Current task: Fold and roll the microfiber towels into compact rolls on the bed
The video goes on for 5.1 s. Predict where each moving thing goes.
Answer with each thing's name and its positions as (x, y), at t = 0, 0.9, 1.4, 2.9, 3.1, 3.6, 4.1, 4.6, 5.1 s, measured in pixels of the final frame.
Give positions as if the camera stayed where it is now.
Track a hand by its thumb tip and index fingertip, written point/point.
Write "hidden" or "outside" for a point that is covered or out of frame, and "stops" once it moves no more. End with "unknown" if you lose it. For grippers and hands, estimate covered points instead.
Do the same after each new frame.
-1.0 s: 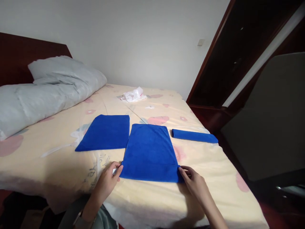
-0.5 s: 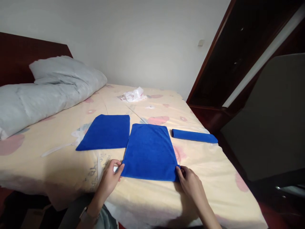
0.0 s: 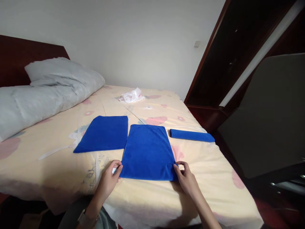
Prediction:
blue microfiber towel: (148, 153) (149, 153) (149, 155) (150, 158) (150, 157) (151, 156) (151, 161) (150, 161) (151, 164)
left hand: (123, 165)/(122, 165) (122, 169)/(123, 163) (124, 167)/(123, 171) (122, 176)/(126, 163) (124, 174)/(128, 164) (124, 167)/(123, 164) (125, 167)/(126, 165) (124, 163)/(122, 165) (120, 166)/(124, 163)
right hand: (175, 164)/(176, 164) (178, 168)/(175, 164) (178, 167)/(177, 169) (179, 172)/(176, 166) (180, 169)/(177, 165) (181, 167)/(180, 167) (179, 166)/(178, 168) (178, 164)/(181, 168) (183, 167)/(177, 166)

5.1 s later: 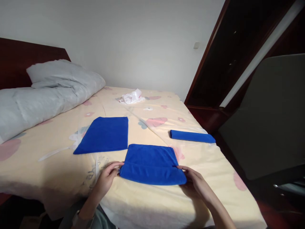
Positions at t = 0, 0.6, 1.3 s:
left hand: (120, 168)/(124, 165) (124, 167)/(123, 172) (126, 164)/(123, 163)
right hand: (184, 168)/(178, 167) (181, 169)/(182, 177) (178, 166)/(181, 167)

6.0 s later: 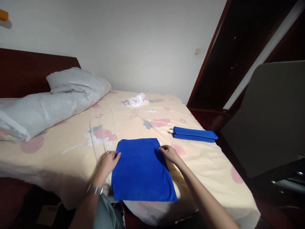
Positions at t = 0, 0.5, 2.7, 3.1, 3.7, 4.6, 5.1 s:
blue microfiber towel: (142, 169) (143, 170) (149, 79) (154, 119) (155, 140) stops
left hand: (120, 155)/(120, 156) (126, 142)/(125, 141) (113, 28)/(120, 28) unknown
right hand: (160, 149)/(160, 150) (156, 143)/(156, 142) (195, 38)/(194, 40) (179, 133)/(179, 136) (179, 165)/(183, 171) (178, 163)/(179, 167) (178, 164)/(179, 165)

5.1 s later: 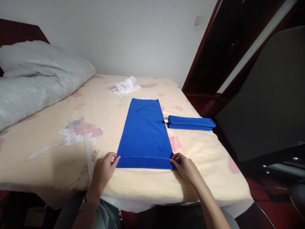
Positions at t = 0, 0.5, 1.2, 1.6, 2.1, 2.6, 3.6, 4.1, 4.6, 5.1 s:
blue microfiber towel: (145, 133) (145, 133) (145, 129) (145, 130) (145, 132) (145, 132) (144, 126) (144, 134) stops
left hand: (119, 157)/(116, 157) (116, 164)/(124, 161) (117, 154)/(118, 152) (117, 151)/(117, 150) (119, 153)/(117, 154) (120, 153)/(119, 149) (116, 146)/(117, 145) (117, 153)/(116, 157) (119, 151)/(116, 151) (113, 154)/(116, 151)
right hand: (172, 159)/(173, 160) (176, 160)/(170, 161) (174, 154)/(171, 153) (174, 152)/(173, 155) (173, 153)/(172, 153) (173, 153)/(174, 152) (172, 146)/(169, 145) (172, 150)/(171, 151) (171, 148)/(173, 145) (173, 152)/(168, 151)

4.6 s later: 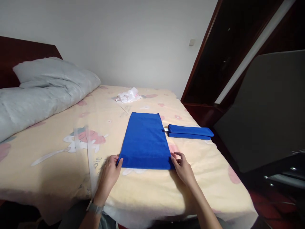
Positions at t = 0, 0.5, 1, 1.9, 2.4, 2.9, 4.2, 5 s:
left hand: (121, 158)/(119, 158) (116, 161)/(119, 159) (116, 158)/(117, 155) (120, 158)/(117, 164) (121, 155)/(117, 156) unknown
right hand: (172, 157)/(173, 154) (173, 160)/(169, 159) (172, 158)/(169, 156) (172, 157)/(172, 162) (170, 155)/(173, 154) (169, 161)/(168, 158) (172, 157)/(170, 160) (172, 158)/(168, 158)

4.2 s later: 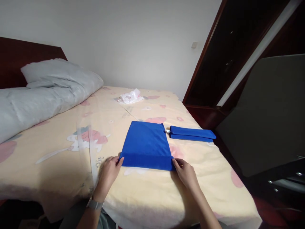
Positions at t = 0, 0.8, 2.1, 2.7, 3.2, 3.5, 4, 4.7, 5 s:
blue microfiber towel: (147, 146) (147, 146) (148, 149) (148, 150) (147, 147) (147, 153) (147, 153) (147, 157) (147, 152)
left hand: (123, 158)/(122, 162) (120, 156)/(122, 154) (122, 155)/(122, 161) (121, 156)/(123, 154) (123, 155)/(124, 153) (123, 155)/(122, 155) unknown
right hand: (173, 159)/(172, 161) (173, 159)/(170, 159) (175, 157)/(173, 156) (175, 157)/(171, 156) (174, 157)/(172, 155) (173, 158)/(173, 157) (171, 154)/(172, 155) (175, 170)/(170, 159) (173, 157)/(171, 156)

